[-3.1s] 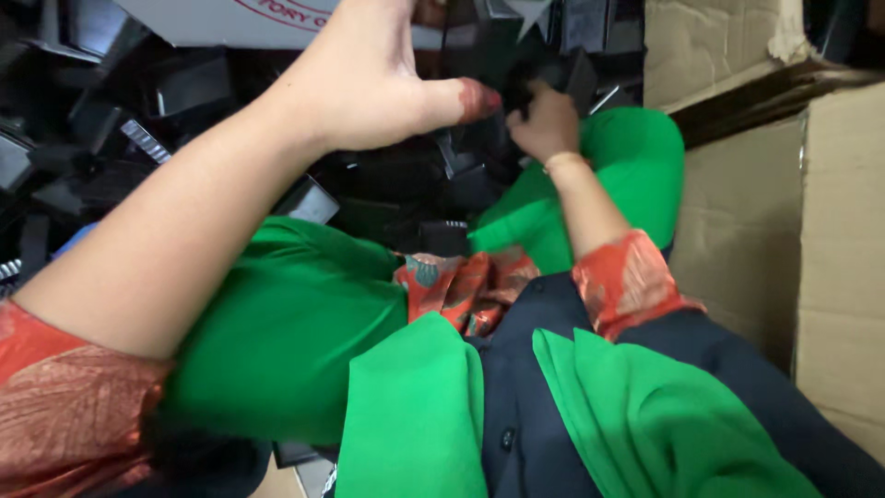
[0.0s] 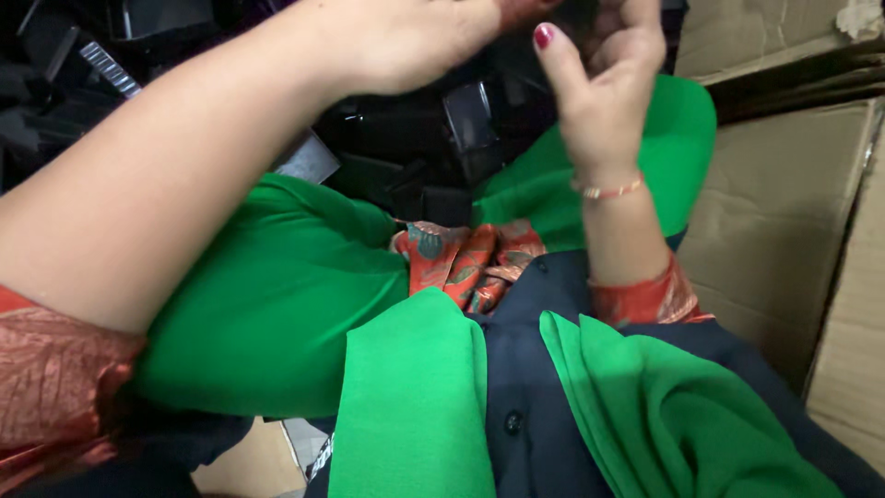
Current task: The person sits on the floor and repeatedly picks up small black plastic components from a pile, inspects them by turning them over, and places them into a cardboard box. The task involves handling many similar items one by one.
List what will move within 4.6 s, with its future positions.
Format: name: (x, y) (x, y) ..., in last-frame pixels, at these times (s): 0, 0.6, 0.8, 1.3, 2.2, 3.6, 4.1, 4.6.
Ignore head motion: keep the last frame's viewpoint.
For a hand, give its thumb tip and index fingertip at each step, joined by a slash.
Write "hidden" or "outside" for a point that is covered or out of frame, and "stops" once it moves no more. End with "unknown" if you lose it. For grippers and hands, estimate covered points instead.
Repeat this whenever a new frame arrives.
black plastic case cover: hidden hidden (514, 81) (554, 44) outside hidden hidden hidden
black plastic case half: hidden hidden hidden hidden hidden hidden (528, 12) (469, 10)
black plastic case cover: hidden hidden hidden hidden hidden (426, 116) (576, 94) hidden
left hand: (564, 5)/(569, 3) (506, 25)/outside (509, 35)/outside (517, 66)/outside (570, 59)/outside unknown
right hand: (534, 38)/outside (474, 96)/(477, 86) (482, 126)/(489, 110) (580, 30)/outside (577, 88)/outside (434, 126)/(441, 96) (524, 102)/(583, 65) (430, 117)/(449, 50)

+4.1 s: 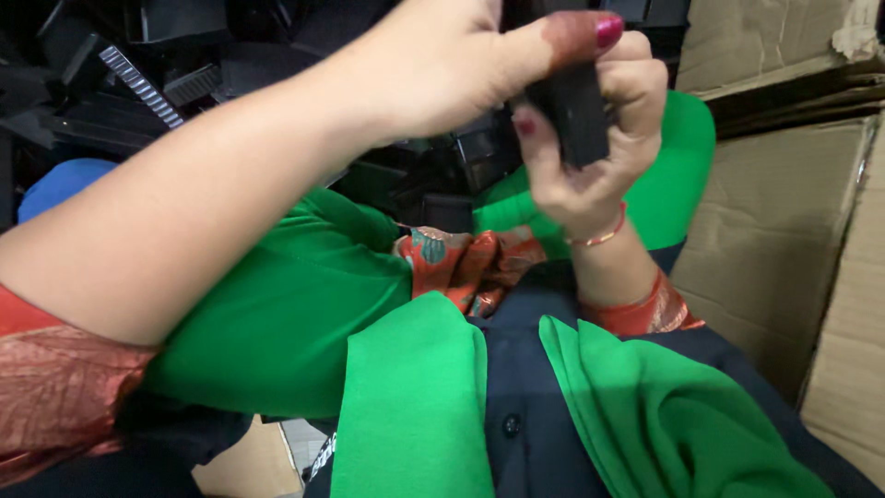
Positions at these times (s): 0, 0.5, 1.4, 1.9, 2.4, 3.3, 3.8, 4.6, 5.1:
black plastic case half: (532, 28) (475, 24) (520, 32) (517, 62) (557, 10) (538, 66) hidden hidden hidden
black plastic case cover: hidden (447, 119) (563, 40) (562, 52) (608, 25) (587, 78) hidden hidden hidden
ribbed black plastic case half: hidden hidden hidden hidden hidden hidden hidden (459, 27) outside
left hand: (588, 39)/(544, 47) (525, 84)/outside (549, 76)/outside (560, 97)/outside (597, 58)/outside (584, 57)/outside unknown
right hand: (527, 114)/(585, 79) (434, 123)/(455, 58) (504, 147)/(585, 23) (539, 146)/(558, 48) (558, 145)/(630, 36) (523, 153)/(634, 29) (639, 67)/outside (490, 127)/(493, 115) (480, 128)/(487, 97)

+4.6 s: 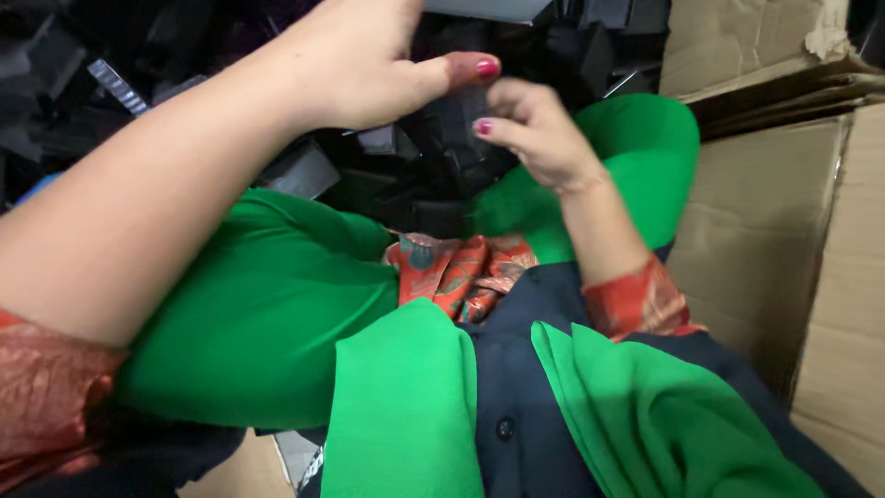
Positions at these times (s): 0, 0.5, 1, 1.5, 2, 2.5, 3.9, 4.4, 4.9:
ribbed black plastic case half: (436, 35) outside outside outside outside (515, 14) (554, 67) hidden hidden
black case cover with silver lettering: hidden (475, 118) (522, 74) outside (601, 22) (563, 32) (580, 62) hidden hidden
left hand: (484, 74)/(462, 9) (466, 58)/(454, 10) (440, 57)/outside (478, 98)/outside (504, 125)/outside (520, 128)/outside (562, 129)/outside outside (440, 11)/outside
right hand: (474, 133)/(478, 122) (468, 135)/(475, 105) (575, 56)/(588, 52) (586, 58)/(623, 6) (546, 126)/(632, 15) (552, 140)/(594, 28) (548, 151)/(600, 72) (577, 8)/outside (535, 73)/(535, 32)

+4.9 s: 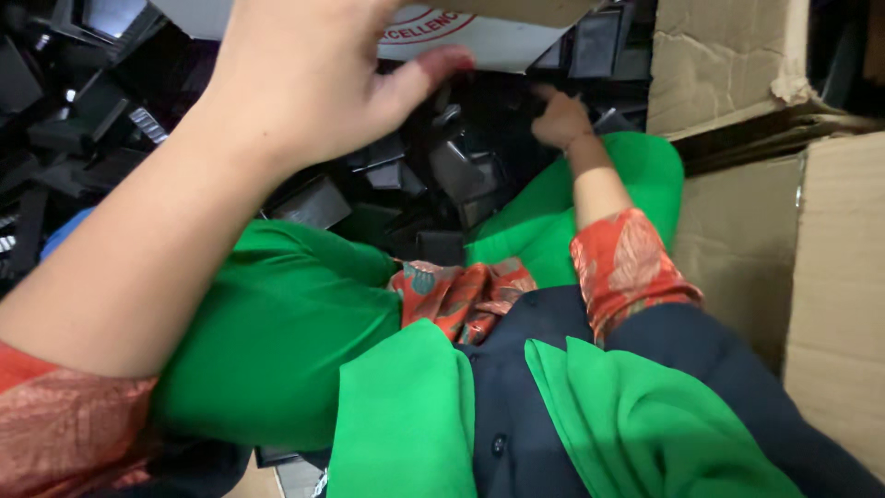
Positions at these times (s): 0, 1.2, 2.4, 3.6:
ribbed black plastic case half: hidden (414, 112) (431, 58) (568, 21)
black plastic case cover: hidden (457, 161) (489, 156) (598, 25)
left hand: (442, 71)/(431, 4) (441, 23)/(470, 41) (459, 20)/outside (608, 48)/outside
right hand: (532, 116)/(531, 79) (471, 145)/(469, 107) (498, 156)/(476, 144) (545, 103)/(620, 26)

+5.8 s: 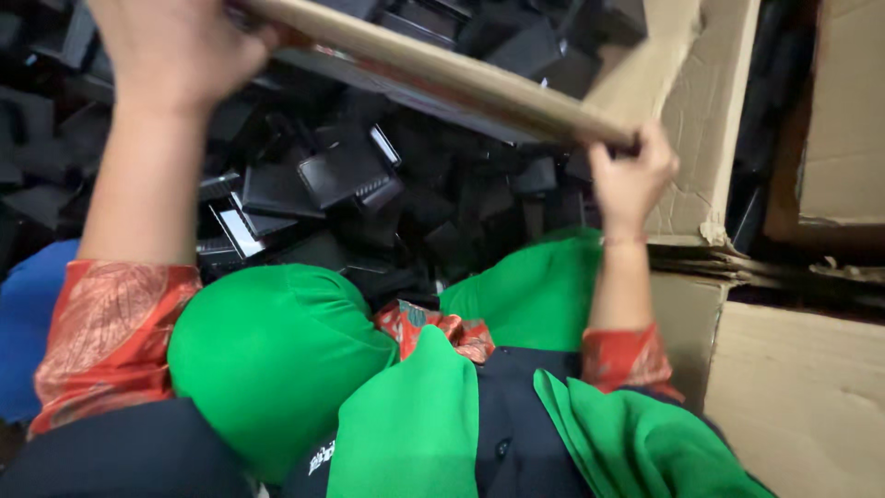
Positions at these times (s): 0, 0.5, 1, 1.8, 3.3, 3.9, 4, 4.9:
large open cardboard box: (463, 48) (465, 27) outside stops
ribbed black plastic case half: hidden hidden hidden (422, 138) (477, 159) (478, 133) (476, 145) hidden
black plastic case cover: hidden hidden hidden hidden (520, 124) (510, 139) (503, 148) hidden
right hand: (589, 138)/(621, 144) (572, 103)/(656, 66) (445, 215)/(464, 181) unknown

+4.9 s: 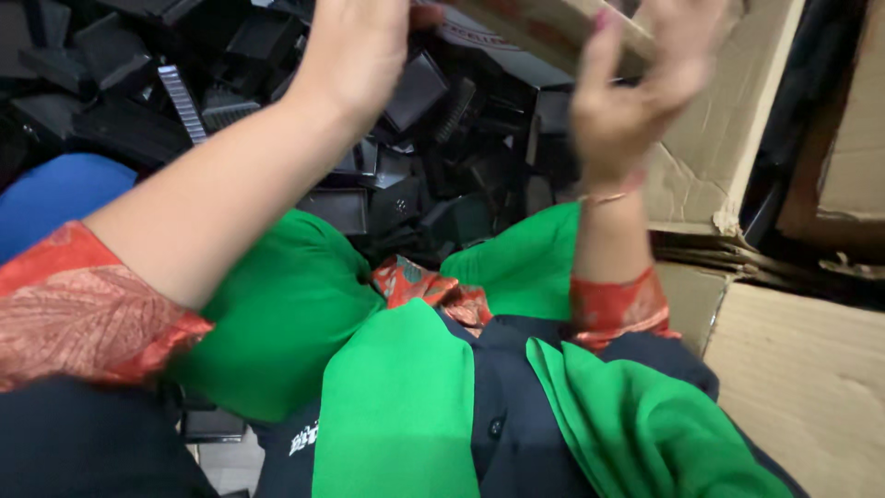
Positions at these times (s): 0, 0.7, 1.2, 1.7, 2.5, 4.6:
ribbed black plastic case half: hidden (487, 81) (458, 57) (488, 92) (496, 105) hidden
black plastic case cover: hidden hidden (490, 155) (520, 105) (519, 110) hidden
right hand: (597, 29)/(624, 3) (491, 141)/(484, 143) (493, 150)/(497, 126) (521, 140)/(541, 63) (488, 164)/(533, 113) (467, 147)/(478, 106)

